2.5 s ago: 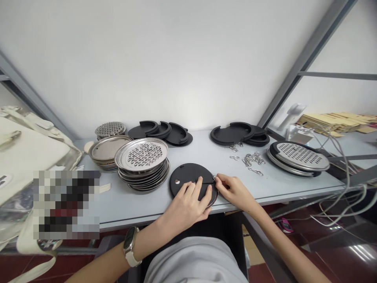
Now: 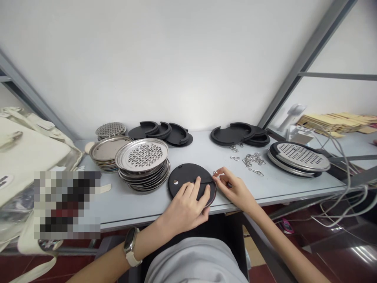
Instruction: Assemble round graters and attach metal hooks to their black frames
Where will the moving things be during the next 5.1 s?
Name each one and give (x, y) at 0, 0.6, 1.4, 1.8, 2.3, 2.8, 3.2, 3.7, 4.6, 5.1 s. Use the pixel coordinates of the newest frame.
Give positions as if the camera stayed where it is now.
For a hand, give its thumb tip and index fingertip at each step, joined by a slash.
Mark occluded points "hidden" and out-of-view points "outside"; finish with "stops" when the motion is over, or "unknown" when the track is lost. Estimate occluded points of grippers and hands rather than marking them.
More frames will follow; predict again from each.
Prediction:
small metal hook: (217, 175) (217, 174) (216, 172) (214, 176) (215, 175) (215, 177) (214, 177) (216, 183) (213, 177) (215, 181)
right hand: (215, 179)/(216, 178) (218, 177)/(219, 177) (217, 176)/(219, 179) (214, 178)/(221, 187) (215, 178)/(218, 182) (215, 178)/(217, 182) (215, 177)/(215, 177) (212, 175)/(215, 179) (212, 177)/(211, 179) (214, 174)/(217, 177)

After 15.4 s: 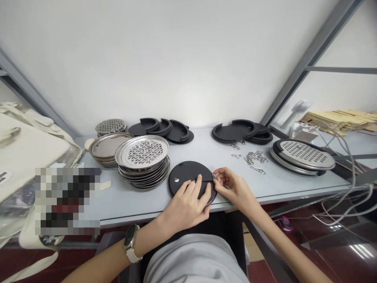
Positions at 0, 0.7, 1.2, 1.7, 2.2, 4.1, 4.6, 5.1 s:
right hand: (214, 180)/(214, 175) (216, 177)/(216, 172) (218, 174)/(217, 175) (216, 173)/(217, 178) (215, 174)/(218, 179) (218, 173)/(218, 179) stops

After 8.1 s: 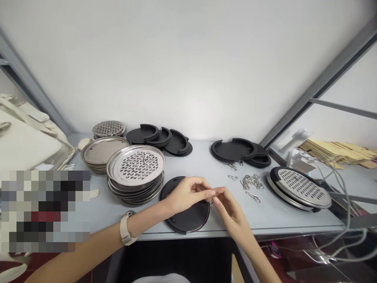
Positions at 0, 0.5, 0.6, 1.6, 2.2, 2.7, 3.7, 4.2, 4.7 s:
left hand: (218, 192)/(213, 195) (207, 202)/(201, 197) (205, 200)/(200, 197) (210, 201)/(212, 195) (210, 201)/(220, 192) (210, 201)/(219, 190) (209, 201)/(219, 194) (208, 201)/(218, 193) (210, 201)/(218, 190)
right hand: (214, 197)/(211, 196) (214, 195)/(218, 209) (213, 196)/(218, 210) (213, 196)/(218, 209) (214, 198)/(219, 211) (213, 197)/(219, 211) (214, 198)/(216, 212) (214, 200)/(218, 212) (214, 200)/(220, 212)

